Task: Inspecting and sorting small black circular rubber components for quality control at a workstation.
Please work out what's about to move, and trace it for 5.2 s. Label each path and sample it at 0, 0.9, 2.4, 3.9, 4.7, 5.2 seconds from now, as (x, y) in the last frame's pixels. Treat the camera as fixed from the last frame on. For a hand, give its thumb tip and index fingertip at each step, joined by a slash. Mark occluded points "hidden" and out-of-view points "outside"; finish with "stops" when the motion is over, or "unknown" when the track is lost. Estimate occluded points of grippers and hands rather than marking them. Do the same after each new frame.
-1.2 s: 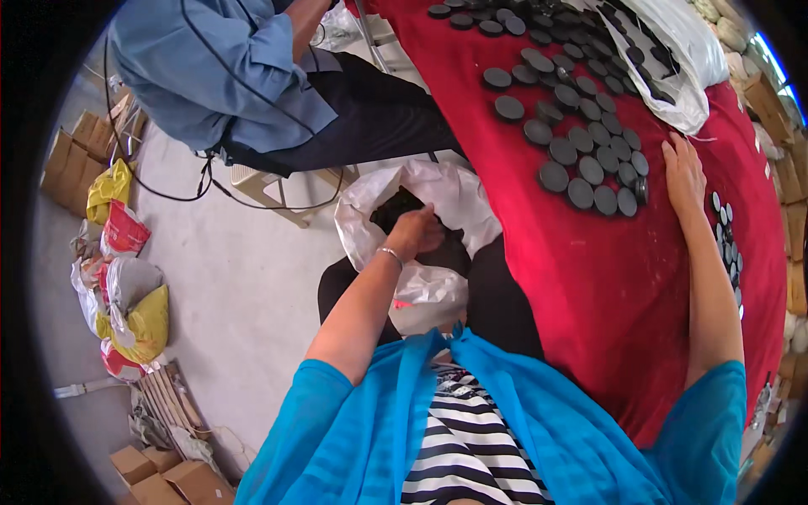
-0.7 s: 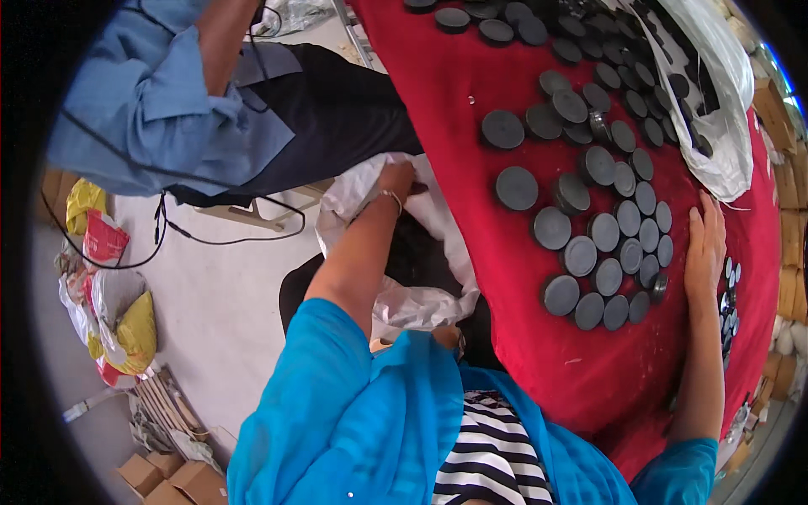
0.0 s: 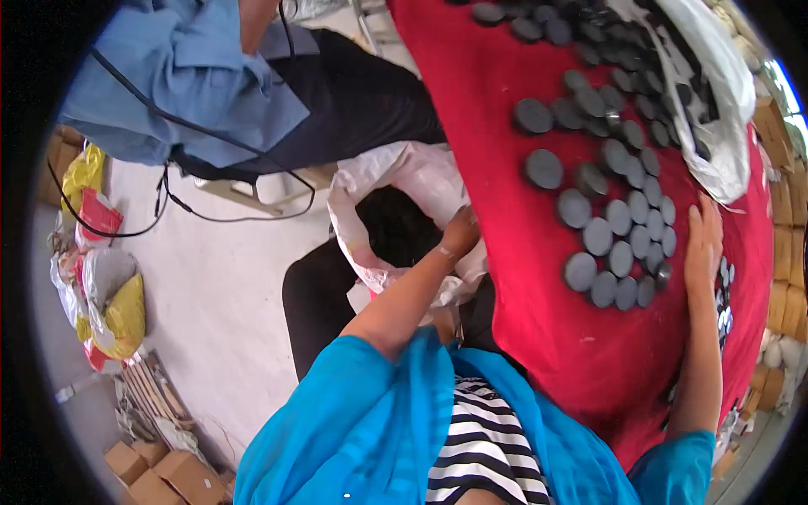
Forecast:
white woven sack: (404, 230) (510, 395) stops
black rubber disc: (591, 179) (561, 159) (589, 188) (535, 139) stops
black rubber disc: (544, 169) hidden hidden (564, 207) (551, 194) (561, 220)
left hand: (486, 224)/(487, 210) (527, 174)/(549, 137) (588, 180)/(590, 185) (535, 193)/(538, 196) (548, 212)/(545, 166) (526, 191)/(539, 213)
right hand: (693, 209)/(702, 192) (600, 164)/(592, 124) (633, 214)/(596, 178) (642, 183)/(627, 163) (580, 194)/(577, 160) (573, 208)/(567, 186)

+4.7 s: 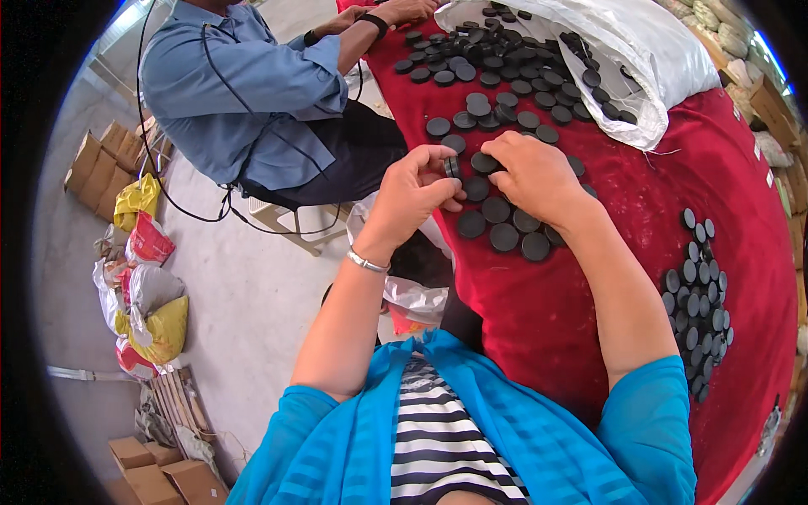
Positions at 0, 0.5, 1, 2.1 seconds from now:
black rubber disc: (452, 168) (444, 173) (455, 176) (453, 198)
left hand: (457, 183)/(457, 157) (422, 163)/(442, 179) (431, 174)/(452, 181) (441, 214)/(431, 200)
right hand: (499, 176)/(490, 152) (487, 183)/(480, 169) (461, 193)/(453, 164) (454, 212)/(451, 192)

